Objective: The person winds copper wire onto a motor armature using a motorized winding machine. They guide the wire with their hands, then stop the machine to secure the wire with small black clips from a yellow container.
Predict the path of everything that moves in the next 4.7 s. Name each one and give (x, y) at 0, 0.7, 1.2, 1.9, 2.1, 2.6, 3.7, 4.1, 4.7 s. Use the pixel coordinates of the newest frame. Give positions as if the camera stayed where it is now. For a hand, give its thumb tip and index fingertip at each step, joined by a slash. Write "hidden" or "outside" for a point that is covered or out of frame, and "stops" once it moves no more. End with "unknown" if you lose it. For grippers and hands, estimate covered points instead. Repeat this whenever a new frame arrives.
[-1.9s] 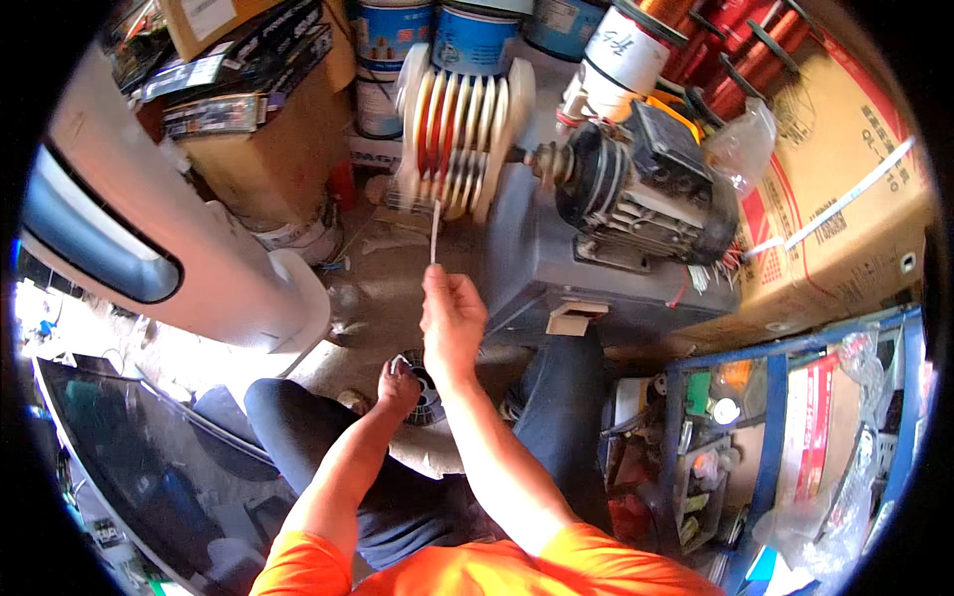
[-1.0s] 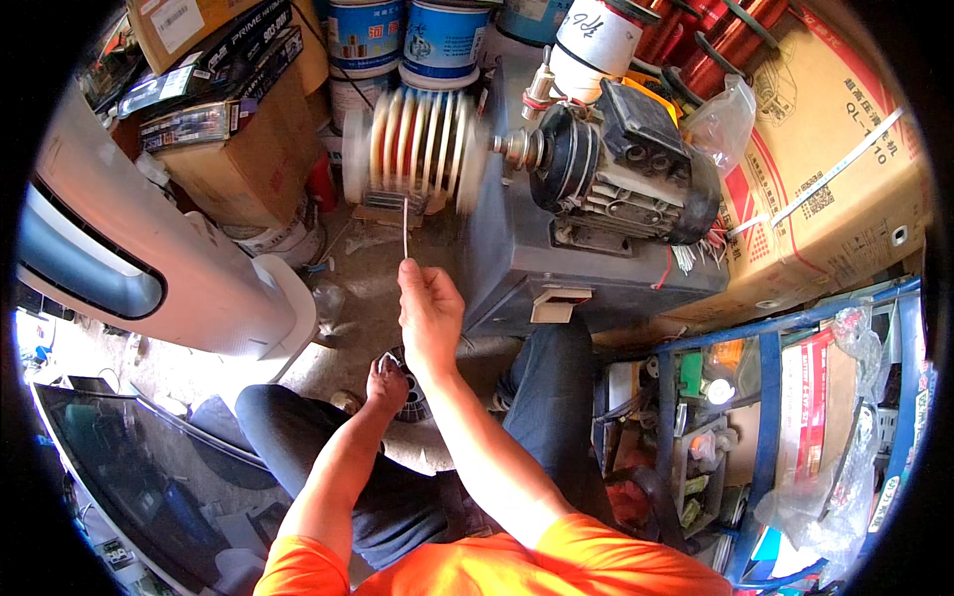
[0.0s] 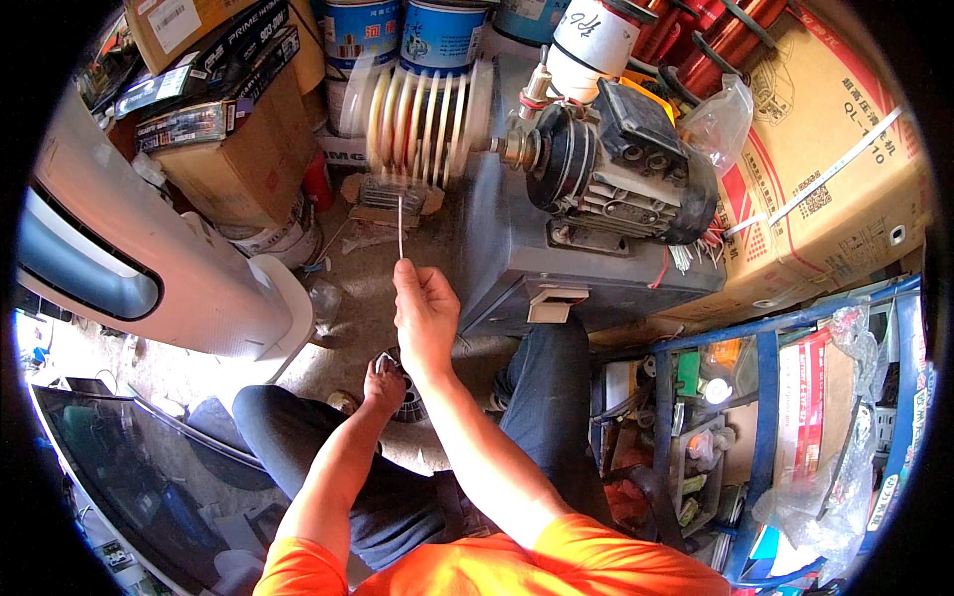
left hand: (399, 381)/(395, 367) (402, 379)/(398, 364) (398, 381)/(394, 364) (399, 381)/(395, 364) (398, 382)/(394, 364) (402, 380)/(398, 364) (347, 127)/(358, 142) (361, 93)/(374, 77) (364, 159)/(377, 161)
right hand: (403, 264)/(400, 285) (409, 264)/(408, 284) (404, 266)/(403, 288) (404, 265)/(402, 291) (403, 266)/(401, 288) (403, 265)/(401, 288) (406, 256)/(402, 281) (407, 259)/(406, 279) (413, 247)/(409, 271)

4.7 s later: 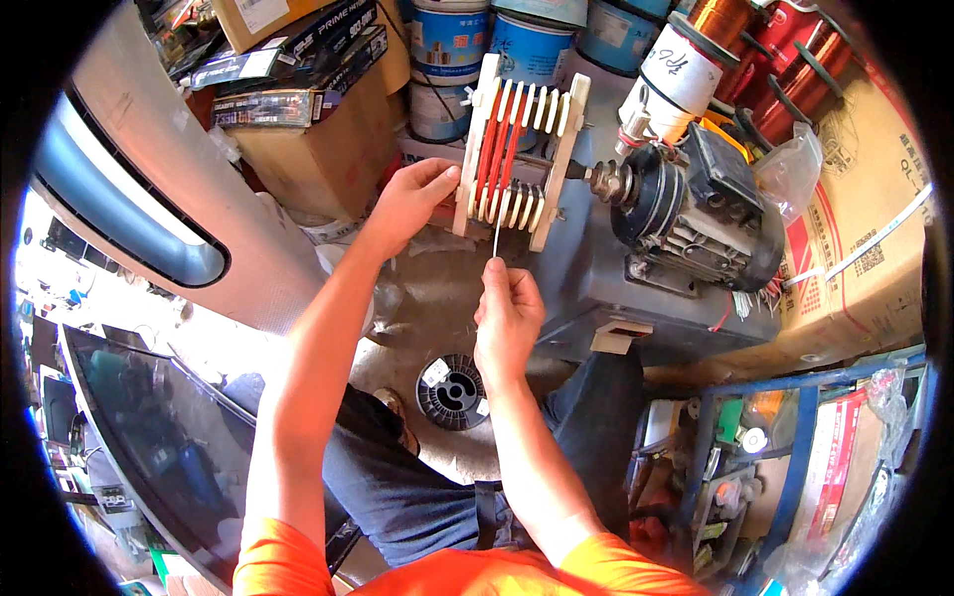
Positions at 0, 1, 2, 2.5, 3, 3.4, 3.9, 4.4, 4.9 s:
thin white wire guide tube: (496, 235) (488, 300) (487, 310) (486, 314) (484, 317) (483, 316) (483, 315) (482, 314) (493, 312)
left hand: (454, 169)/(465, 172) (494, 209)/(476, 162) (494, 68)/(500, 75) (470, 187)/(480, 187) (453, 186)/(460, 214) (442, 130)/(480, 103) (464, 184)/(471, 194) (501, 240)/(472, 203) (506, 242)/(472, 204)
right hand: (495, 263)/(488, 285) (518, 229)/(505, 245) (507, 253)/(499, 268) (520, 246)/(512, 261) (511, 246)/(504, 264) (509, 250)/(503, 263) (515, 235)/(508, 247) (504, 255)/(495, 254) (515, 289)/(511, 269)

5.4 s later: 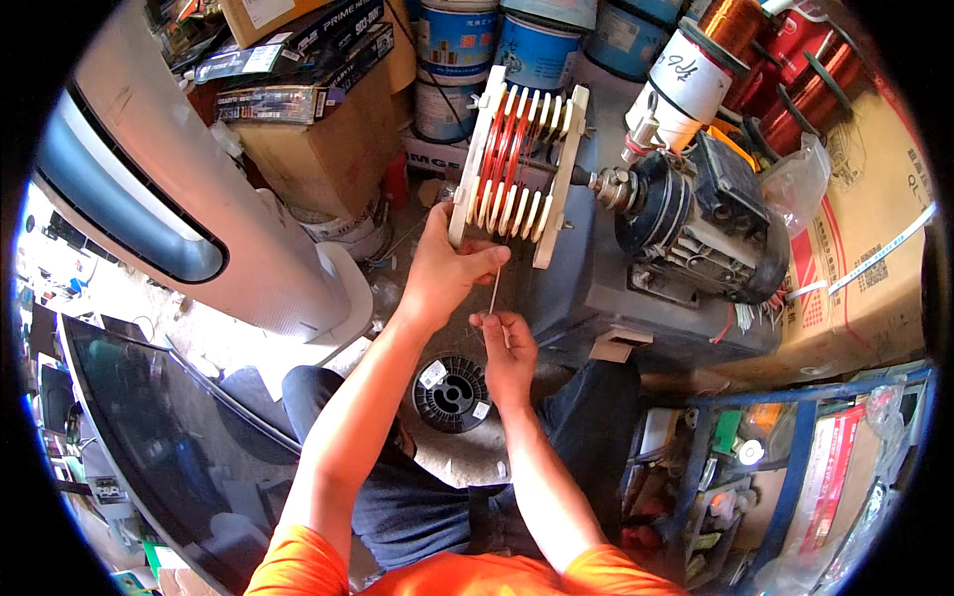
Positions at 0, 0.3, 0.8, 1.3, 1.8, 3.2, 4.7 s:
cream grooved coil winding form with copper wire: (519, 164) (530, 165) (535, 153) (529, 155) (521, 160) stops
thin white wire guide tube: (495, 291) (500, 279) (506, 247) stops
left hand: (507, 247)/(473, 208) (484, 240)/(467, 224) (466, 109)/(485, 91) (465, 201)/(472, 190) (490, 395)/(493, 382) (472, 396)/(470, 388) (473, 394)/(470, 384)
right hand: (488, 320)/(484, 317) (495, 312)/(491, 322) (498, 280)/(490, 299) (502, 279)/(496, 299) stops

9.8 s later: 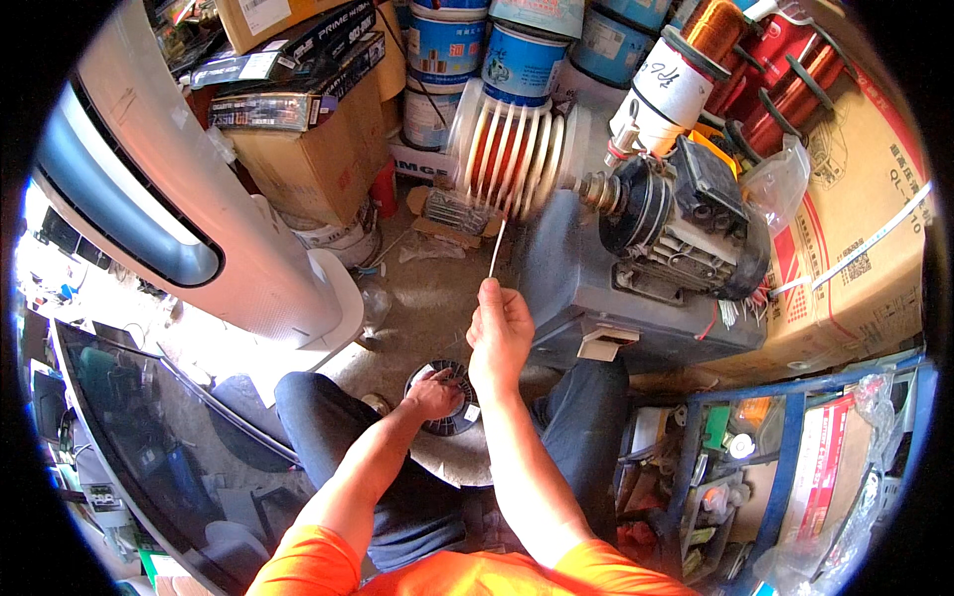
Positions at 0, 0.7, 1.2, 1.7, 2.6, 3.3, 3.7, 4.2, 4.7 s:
left hand: (461, 398)/(458, 392) (456, 395)/(460, 384) (460, 396)/(466, 384) (459, 395)/(463, 382) (454, 395)/(459, 383) (438, 400)/(432, 391) (461, 401)/(463, 389) (404, 417)/(439, 399) (485, 382)/(487, 375)

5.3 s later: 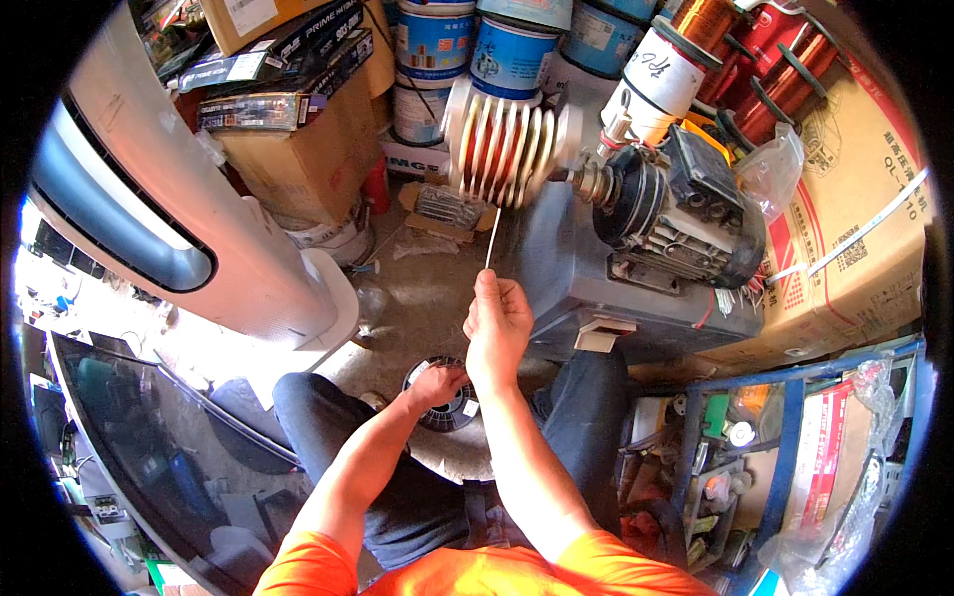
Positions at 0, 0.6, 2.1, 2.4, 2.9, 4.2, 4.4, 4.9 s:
cream grooved coil winding form with copper wire: (507, 149) (507, 149) (500, 170) (502, 168) (500, 165) (504, 165) (501, 175) (508, 163)
thin white wire guide tube: (492, 240) (489, 237) (468, 272) (471, 277) (465, 285) (482, 287) stops
left hand: (466, 380)/(463, 377) (451, 382)/(455, 375) (439, 141)/(441, 187) (433, 145)/(434, 189) (426, 163)/(439, 192) (490, 135)/(490, 109) stops
right hand: (487, 273)/(482, 292) (478, 273)/(473, 292) (464, 297)/(458, 314) (465, 304)/(460, 318) (464, 308)/(459, 320) (672, 432)/(682, 410) (821, 573)/(833, 554) unknown

